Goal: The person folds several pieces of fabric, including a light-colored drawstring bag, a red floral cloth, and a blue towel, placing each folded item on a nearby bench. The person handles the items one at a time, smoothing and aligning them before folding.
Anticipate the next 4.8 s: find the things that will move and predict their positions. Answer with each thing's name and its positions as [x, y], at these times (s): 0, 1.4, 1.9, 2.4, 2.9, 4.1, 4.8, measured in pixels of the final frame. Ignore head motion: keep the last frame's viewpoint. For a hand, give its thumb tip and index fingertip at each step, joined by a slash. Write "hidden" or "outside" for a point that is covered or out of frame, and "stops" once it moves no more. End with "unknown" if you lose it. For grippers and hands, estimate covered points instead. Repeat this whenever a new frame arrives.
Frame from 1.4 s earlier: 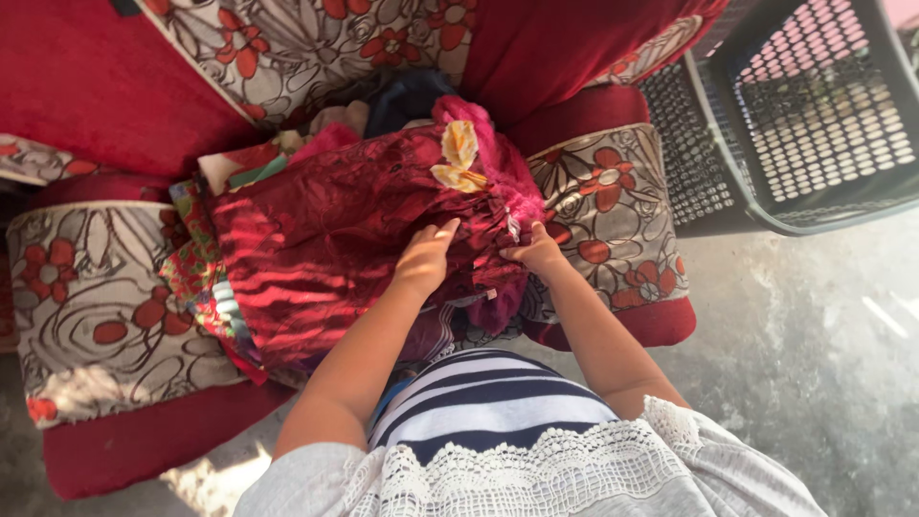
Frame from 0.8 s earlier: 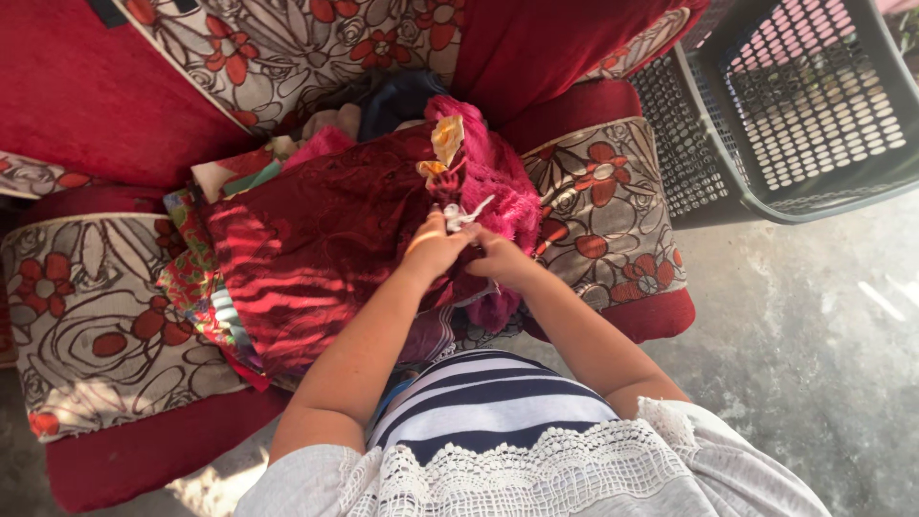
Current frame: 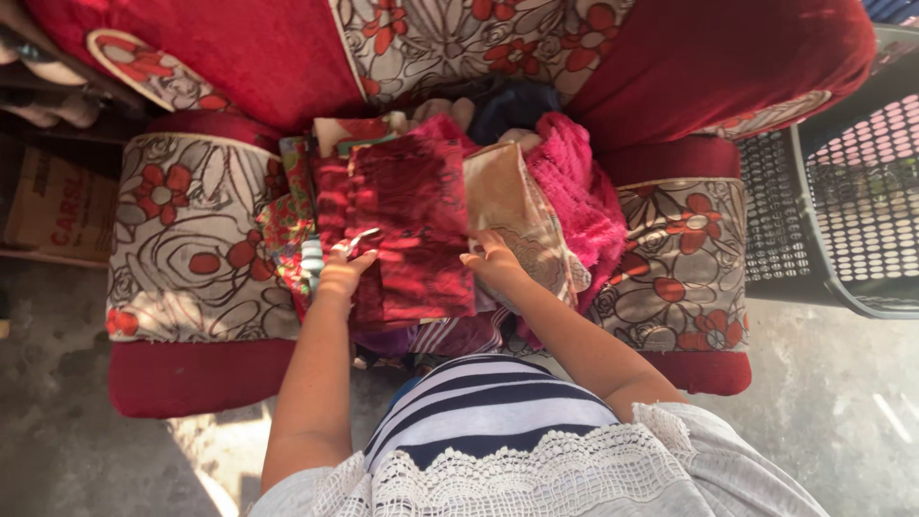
red floral cloth with yellow rose: [402, 230] [380, 230] [316, 143] [387, 202] [404, 208] [666, 490] outside
left hand: [371, 254]/[350, 243] [373, 232]/[369, 222] [222, 202]/[271, 176] [308, 220]/[287, 213] [335, 250]/[342, 237] [647, 439]/[663, 422] outside
right hand: [463, 257]/[464, 229] [417, 224]/[418, 214] [391, 208]/[366, 202] [451, 225]/[457, 215] [451, 209]/[439, 202] outside outside

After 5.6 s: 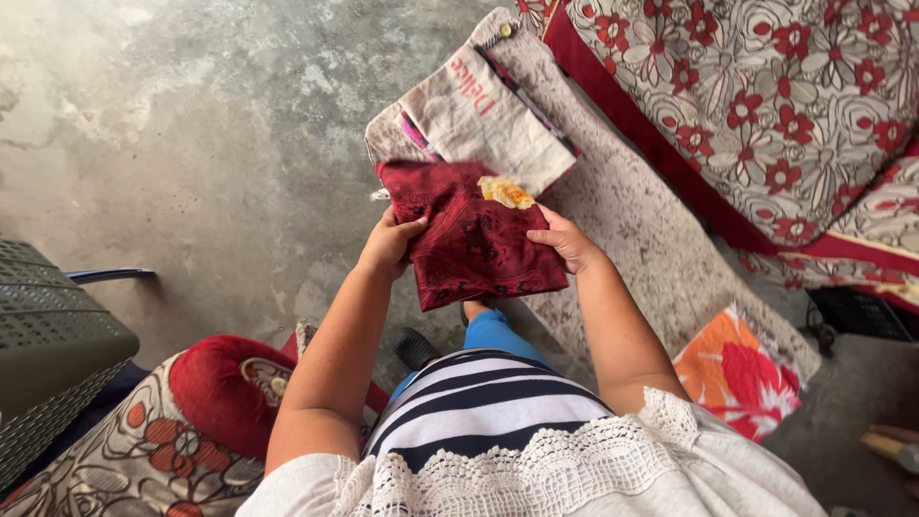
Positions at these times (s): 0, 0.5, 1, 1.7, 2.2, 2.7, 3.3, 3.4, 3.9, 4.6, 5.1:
red floral cloth with yellow rose: [474, 234] [483, 63] [482, 96] [493, 109] [491, 115] [486, 110] [505, 111] stops
left hand: [425, 219]/[424, 198] [440, 123]/[417, 95] [454, 178]/[444, 161] [421, 165]/[408, 151] [386, 143]/[390, 138] [448, 208]/[449, 171] [438, 226]/[433, 196] [439, 231]/[432, 201] [409, 240]/[380, 211] [298, 460]/[259, 467] outside
right hand: [530, 235]/[522, 207] [564, 118]/[564, 83] [541, 152]/[545, 128] [474, 244]/[459, 217] [478, 248]/[469, 226] [485, 246]/[466, 229] [490, 230]/[479, 221] [491, 229]/[479, 217] [444, 220]/[434, 176] [294, 378]/[243, 341] [302, 504]/[244, 504]

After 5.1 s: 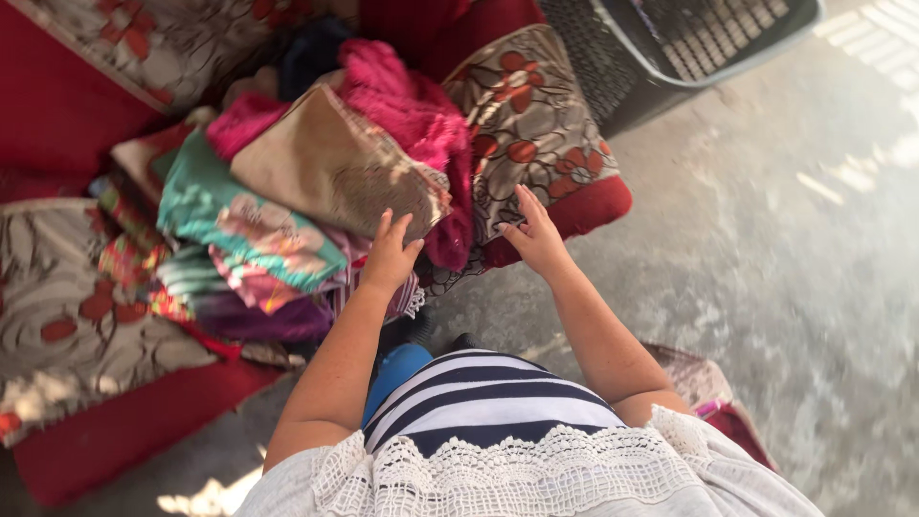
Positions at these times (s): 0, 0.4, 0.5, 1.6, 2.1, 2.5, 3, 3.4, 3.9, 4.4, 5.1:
blue towel: [313, 55] [313, 55] [313, 55] [313, 55] [339, 45] [339, 44] outside [135, 17] [285, 110] [302, 126] [369, 149]
fuzzy hot pink cloth: [402, 108] [402, 108] [402, 108] [402, 108] [402, 108] [402, 108] outside [121, 31] [176, 82] stops
left hand: [420, 244]/[408, 216] [380, 259]/[361, 238] [368, 257]/[349, 236] [311, 129]/[300, 110] [341, 85]/[321, 83] [347, 79]/[338, 94] outside outside [371, 158]/[365, 152] [298, 150]/[269, 148] [261, 154]/[238, 148]
right hand: [502, 228]/[518, 186] [457, 226]/[463, 180] [444, 225]/[450, 178] [378, 164]/[387, 121] [384, 149]/[388, 109] [380, 153]/[380, 111] [356, 131]/[357, 89] [322, 159]/[330, 93] [356, 120]/[380, 90] [364, 164]/[372, 139] [520, 173]/[526, 163]

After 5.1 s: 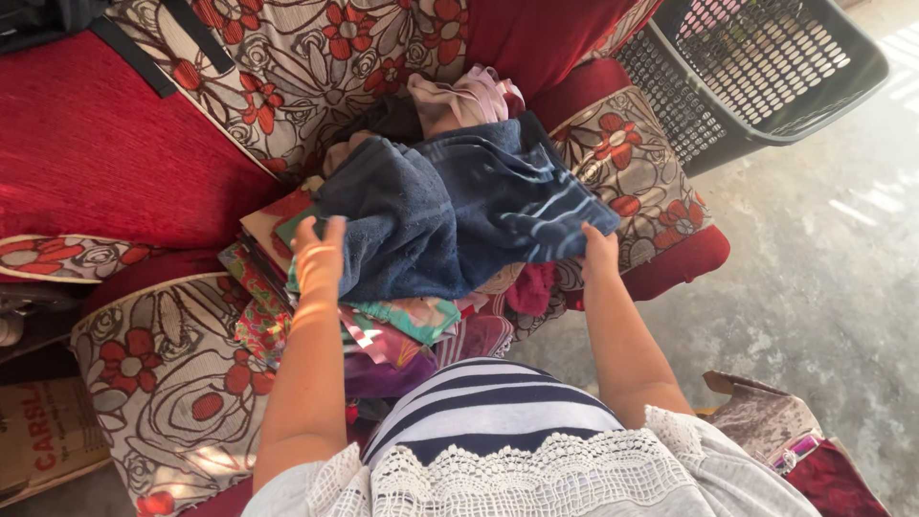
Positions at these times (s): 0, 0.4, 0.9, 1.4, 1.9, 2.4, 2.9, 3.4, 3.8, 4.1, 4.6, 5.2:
blue towel: [445, 213] [495, 214] [531, 221] [534, 221] [470, 221] [442, 229] [383, 236] [376, 270] [411, 315] [408, 316] [410, 311] [406, 393]
left hand: [339, 223]/[315, 219] [325, 229]/[308, 213] [445, 287]/[461, 284] [453, 263]/[437, 251] [224, 221]/[216, 216] [290, 154]/[289, 134] [205, 161]/[206, 135] [222, 188]/[220, 171] [341, 206]/[325, 190] [345, 228]/[326, 202] [259, 210]/[241, 198] [417, 273]/[416, 243]
right hand: [585, 223]/[588, 213] [688, 201]/[696, 199] [522, 218]/[510, 221] [465, 296]/[457, 271] [649, 212]/[649, 199] [520, 242]/[526, 209] [459, 249]/[480, 184] [445, 266]/[440, 254] [435, 258]/[422, 228] [439, 249]/[432, 237] [555, 152]/[552, 145] [413, 289]/[409, 260]

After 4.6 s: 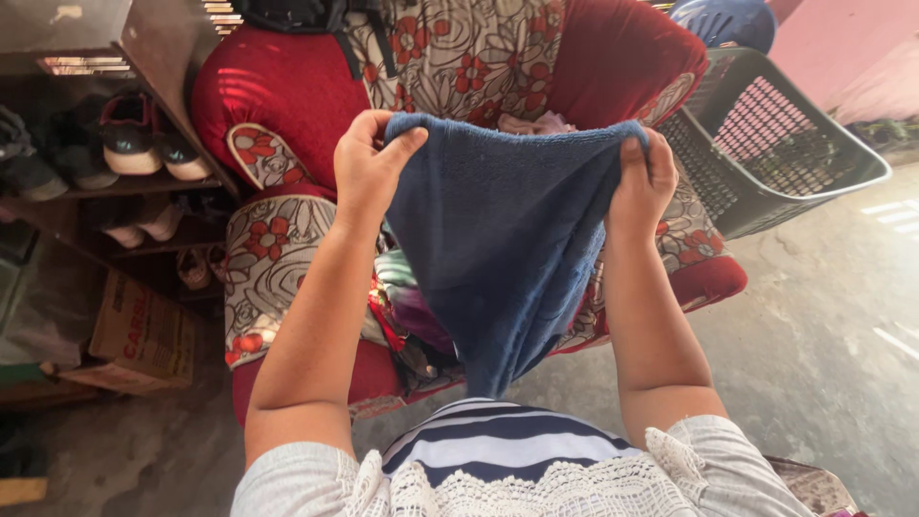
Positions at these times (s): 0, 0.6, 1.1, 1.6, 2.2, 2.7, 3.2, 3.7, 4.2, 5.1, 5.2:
blue towel: [505, 230] [485, 301] [490, 324] [488, 300] [515, 313] [605, 290] [640, 311] [595, 310] [630, 341] [531, 339] [526, 338]
left hand: [423, 131]/[412, 123] [511, 209]/[513, 191] [504, 276]/[507, 256] [426, 219]/[429, 214] [550, 246]/[552, 241] [554, 303]/[557, 298] [519, 335]/[528, 321] [509, 287]/[511, 290] [457, 396]/[468, 388] [546, 320]/[550, 285] [526, 324]/[529, 307]
right hand: [629, 139]/[627, 135] [496, 238]/[496, 215] [509, 263]/[511, 244] [558, 272]/[566, 262] [530, 278]/[536, 248] [710, 215]/[717, 206] [793, 250]/[806, 244] [743, 243]/[741, 237] [786, 269]/[792, 266] [574, 272]/[569, 255] [576, 265]/[571, 247]

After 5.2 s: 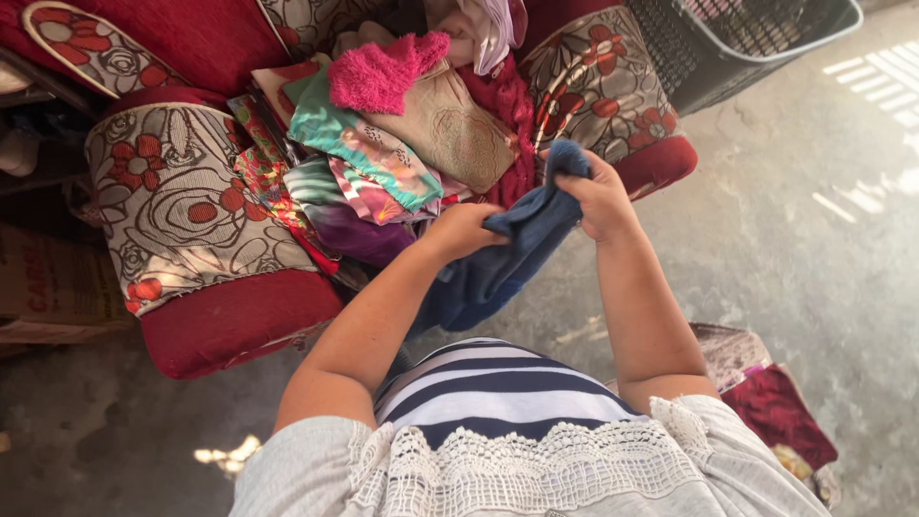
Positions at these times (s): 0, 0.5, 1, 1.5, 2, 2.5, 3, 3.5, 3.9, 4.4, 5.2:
blue towel: [503, 258] [452, 267] [440, 228] [448, 225] [480, 259] [459, 237] [456, 247] [451, 263] [432, 214] [448, 261] [443, 229]
left hand: [503, 244]/[506, 225] [486, 169]/[490, 155] [439, 106]/[424, 87] [412, 117]/[389, 107] [493, 203]/[495, 150] [444, 128]/[442, 125] [446, 148]/[447, 125] [465, 186]/[465, 179] [355, 93]/[352, 90] [473, 205]/[472, 168] [389, 141]/[379, 122]
right hand: [558, 179]/[553, 158] [495, 205]/[486, 166] [479, 230]/[467, 211] [514, 205]/[502, 206] [504, 178]/[505, 176] [490, 222]/[496, 215] [486, 178]/[487, 174] [474, 195]/[479, 185] [486, 216]/[494, 202] [470, 196]/[464, 184] [502, 186]/[503, 182]

